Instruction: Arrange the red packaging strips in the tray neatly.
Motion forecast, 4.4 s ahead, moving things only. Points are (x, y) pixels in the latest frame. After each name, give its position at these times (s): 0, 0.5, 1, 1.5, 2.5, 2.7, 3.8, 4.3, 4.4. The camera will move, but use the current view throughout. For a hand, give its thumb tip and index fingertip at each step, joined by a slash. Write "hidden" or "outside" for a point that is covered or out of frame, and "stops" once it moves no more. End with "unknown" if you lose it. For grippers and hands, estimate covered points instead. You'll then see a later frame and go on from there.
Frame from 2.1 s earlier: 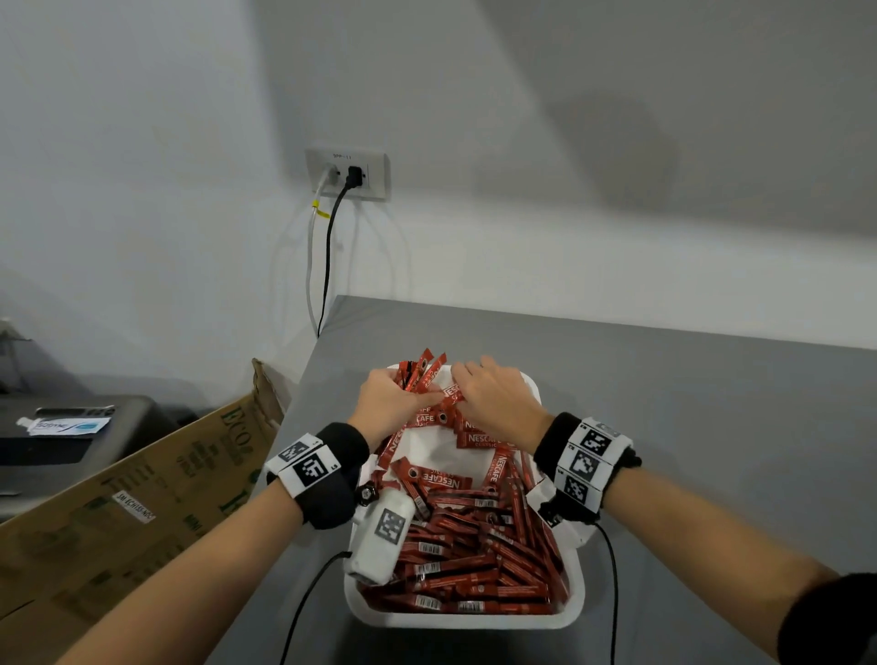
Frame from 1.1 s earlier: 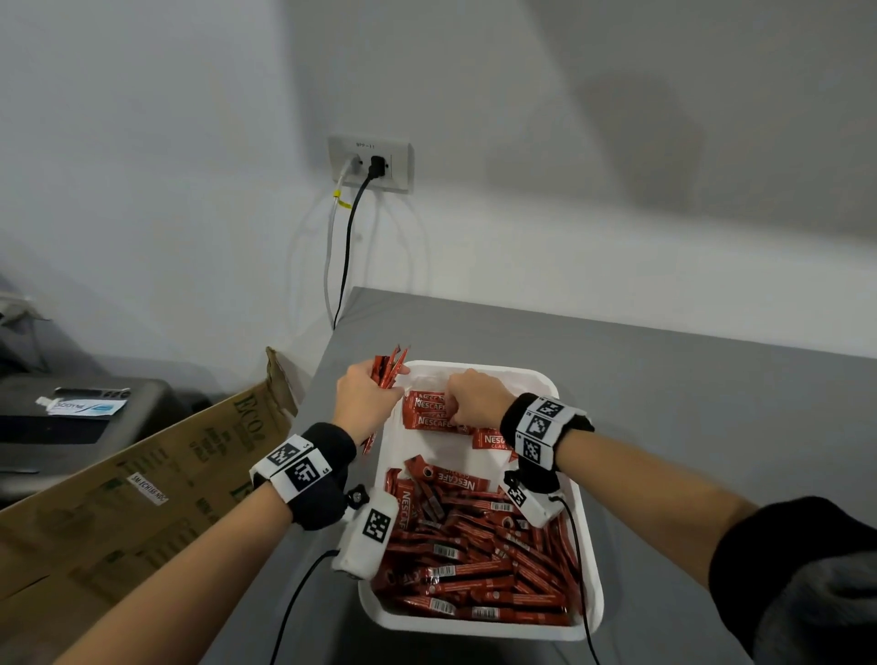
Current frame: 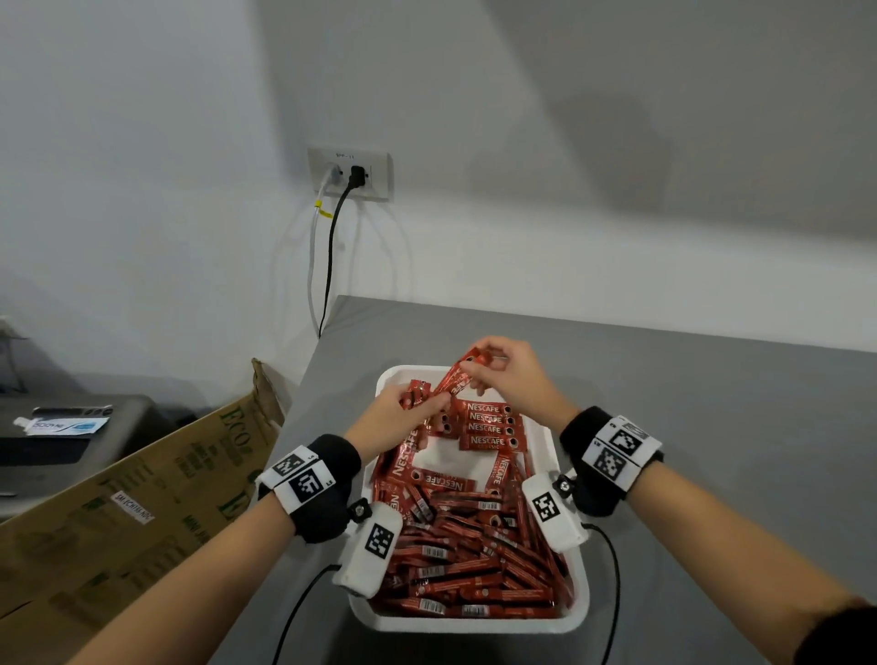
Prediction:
bunch of red Nescafe sachets: (410, 414) (389, 407) (392, 414) (396, 389) (360, 385) (359, 385) (385, 378) (398, 386) (396, 391)
red Nescafe sachet: (458, 376) (453, 392) (462, 379) (451, 383) (415, 416) (415, 418) hidden hidden hidden
red Nescafe sachet: hidden hidden hidden hidden hidden hidden (402, 400) (455, 407) (454, 411)
left hand: (450, 395)/(449, 404) (423, 390)/(422, 390) (424, 375)/(430, 400) (435, 388)/(438, 380) (382, 367)/(379, 371) (383, 366)/(381, 371) (402, 366)/(408, 366) (433, 388)/(428, 390) (430, 395)/(422, 396)
right hand: (461, 367)/(464, 365) (468, 396)/(463, 385) (469, 380)/(464, 354) (481, 361)/(474, 338) (426, 429)/(421, 425) (431, 425)/(427, 422) (406, 391)/(402, 384) (479, 401)/(485, 421) (496, 414)/(486, 421)

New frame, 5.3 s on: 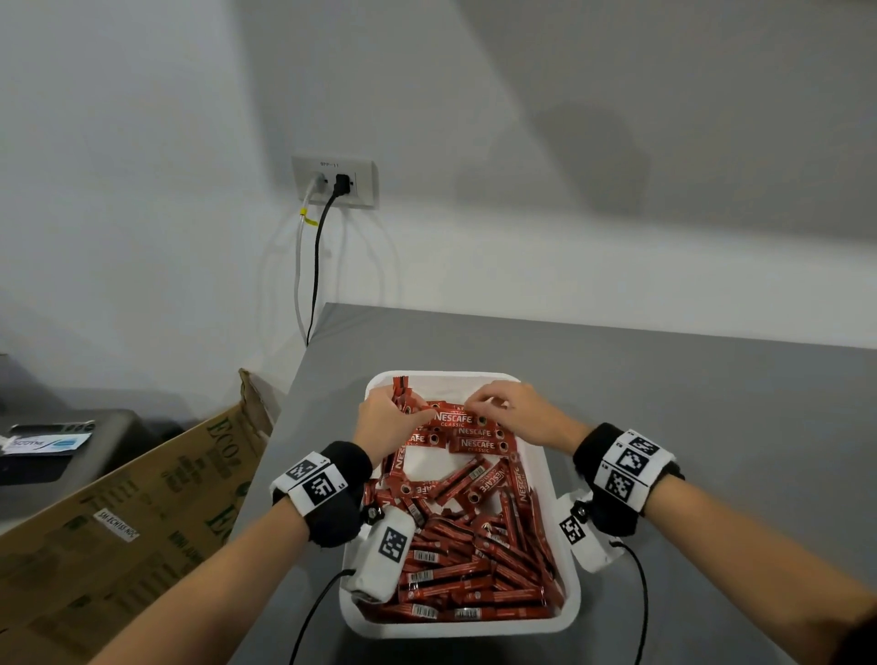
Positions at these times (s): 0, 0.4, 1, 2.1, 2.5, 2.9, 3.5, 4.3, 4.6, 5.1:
bunch of red Nescafe sachets: (401, 400) (402, 408) (403, 413) (424, 496) (423, 495) (424, 414) (408, 413) (368, 406) stops
red Nescafe sachet: (455, 415) (469, 425) (461, 425) (476, 431) (476, 432) hidden hidden hidden hidden hidden
red Nescafe sachet: hidden hidden hidden hidden hidden (466, 435) (437, 415) (407, 434) stops
left hand: (435, 407)/(427, 410) (424, 418)/(424, 409) (423, 425)/(425, 422) (452, 492)/(456, 483) (450, 490)/(454, 483) (462, 438)/(453, 421) (421, 425)/(415, 429) (370, 409)/(380, 416) (376, 407)/(376, 421) (380, 404)/(377, 420)
right hand: (474, 405)/(468, 409) (481, 440)/(478, 437) (485, 437)/(481, 435) (504, 464)/(497, 430) (509, 439)/(504, 438) (486, 404)/(483, 407) (461, 397)/(462, 399) (420, 441)/(420, 440) (423, 451)/(428, 446) (420, 425)/(426, 421)

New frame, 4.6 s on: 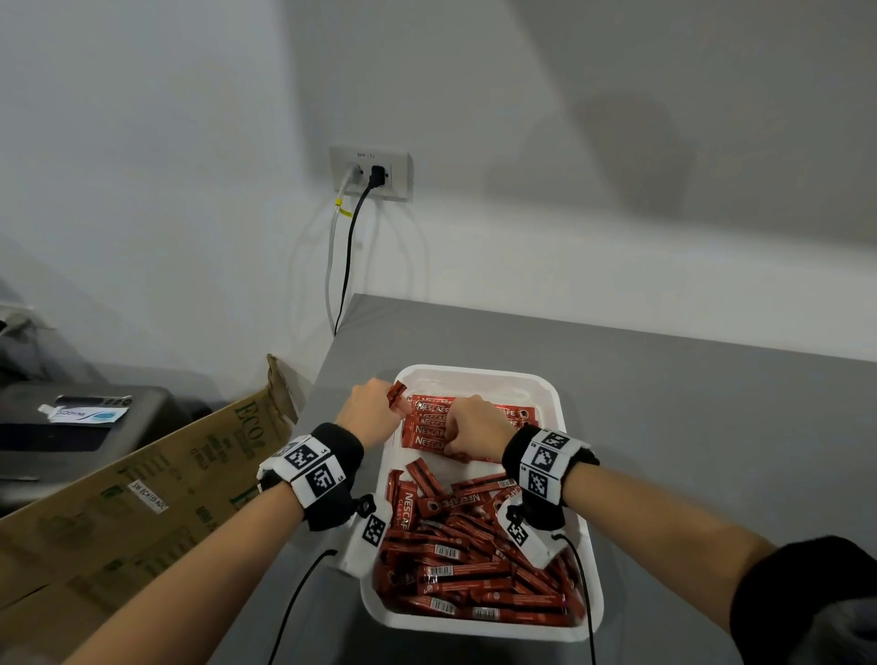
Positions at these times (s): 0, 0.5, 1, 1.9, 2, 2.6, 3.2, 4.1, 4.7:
bunch of red Nescafe sachets: (395, 400) (395, 399) (399, 395) (417, 379) (416, 381) (402, 382) (431, 409) (391, 400) (398, 403)
red Nescafe sachet: hidden hidden hidden (446, 397) (448, 399) (478, 366) (458, 415) (427, 442) (427, 448)
left hand: (402, 400)/(401, 414) (407, 397)/(403, 413) (411, 391)/(409, 402) (445, 362)/(441, 383) (453, 374)/(443, 390) (432, 370)/(438, 382) (459, 426)/(452, 429) (409, 419)/(409, 413) (411, 417)/(413, 415)
right hand: (447, 447)/(451, 442) (445, 420)/(450, 417) (451, 446)/(453, 431) (438, 413)/(455, 419) (443, 415)/(464, 429) (479, 370)/(472, 388) (453, 408)/(450, 397) (445, 447)/(441, 447) (442, 448)/(441, 442)

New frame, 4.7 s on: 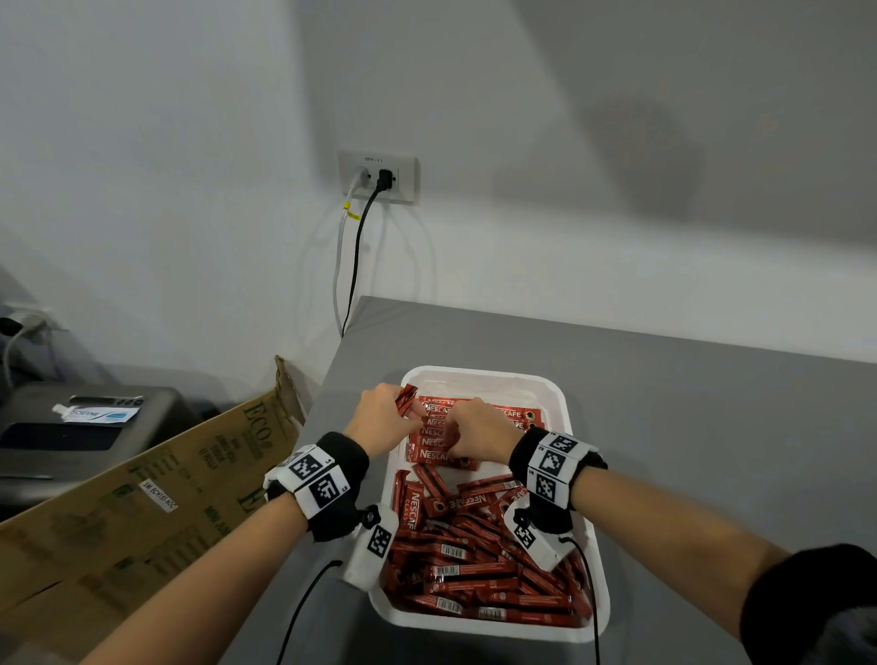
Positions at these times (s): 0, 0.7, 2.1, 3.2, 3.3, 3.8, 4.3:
bunch of red Nescafe sachets: (404, 403) (402, 401) (407, 404) (433, 410) (433, 411) (440, 405) (445, 404)
red Nescafe sachet: hidden hidden hidden (496, 479) (495, 453) (484, 434) (485, 412)
left hand: (418, 418)/(420, 416) (416, 415)/(422, 415) (420, 417)/(426, 419) (448, 421)/(446, 427) (453, 416)/(447, 433) (466, 415)/(466, 416) (469, 412)/(467, 420)
right hand: (448, 448)/(448, 443) (425, 470)/(450, 466) (448, 451)/(453, 434) (511, 483)/(511, 474) (506, 460)/(508, 456) (495, 435)/(491, 424) (492, 399)/(496, 369)

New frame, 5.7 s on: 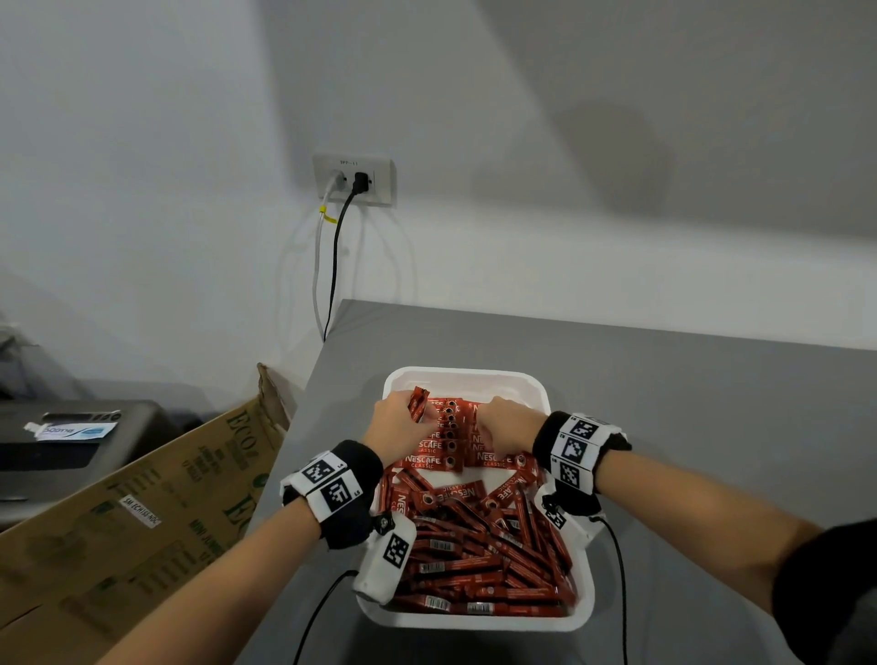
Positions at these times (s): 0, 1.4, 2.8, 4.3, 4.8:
bunch of red Nescafe sachets: (415, 407) (421, 421) (455, 480) (403, 394) (403, 404)
red Nescafe sachet: (480, 439) (496, 450) hidden hidden hidden
small handful of red Nescafe sachets: hidden hidden (485, 496) (437, 486) (443, 469)
left hand: (433, 415)/(436, 419) (437, 434)/(436, 433) (474, 512)/(463, 492) (434, 389)/(421, 410) (451, 422)/(429, 419)
right hand: (499, 440)/(494, 442) (528, 432)/(522, 429) (495, 509)/(483, 486) (428, 499)/(449, 497) (426, 481)/(447, 485)

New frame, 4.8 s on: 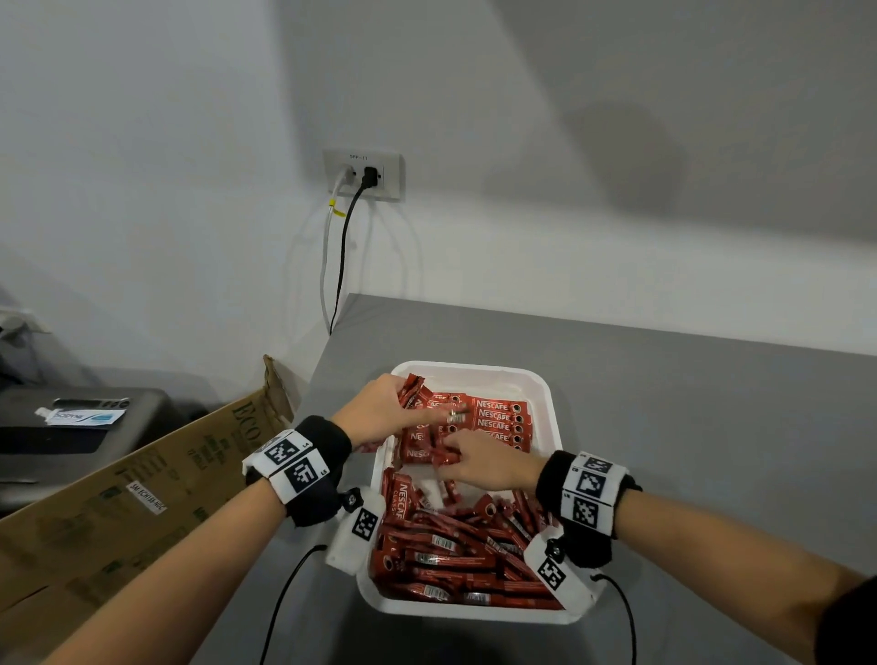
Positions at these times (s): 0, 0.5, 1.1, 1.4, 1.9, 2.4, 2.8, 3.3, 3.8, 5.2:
bunch of red Nescafe sachets: (407, 396) (407, 393) (415, 392) (417, 395) (430, 414) hidden hidden hidden hidden hidden
small handful of red Nescafe sachets: (445, 462) (459, 437) (488, 388) (486, 384) (469, 409) (445, 435) (437, 430) (429, 441) (426, 438) (445, 412)
left hand: (454, 415)/(432, 412) (433, 383)/(434, 401) (449, 395)/(441, 402) (457, 407)/(448, 402) (440, 424)/(437, 421) (420, 432)/(422, 432) (398, 413)/(411, 419) (398, 409)/(410, 414) (403, 412)/(413, 412) (423, 395)/(419, 413)
right hand: (428, 473)/(449, 478) (462, 432)/(465, 423) (465, 394)/(473, 391) (459, 393)/(464, 395) (452, 419)/(462, 418) (453, 451)/(459, 458) (433, 456)/(443, 444) (424, 472)/(434, 447) (420, 469)/(429, 444) (450, 424)/(445, 405)

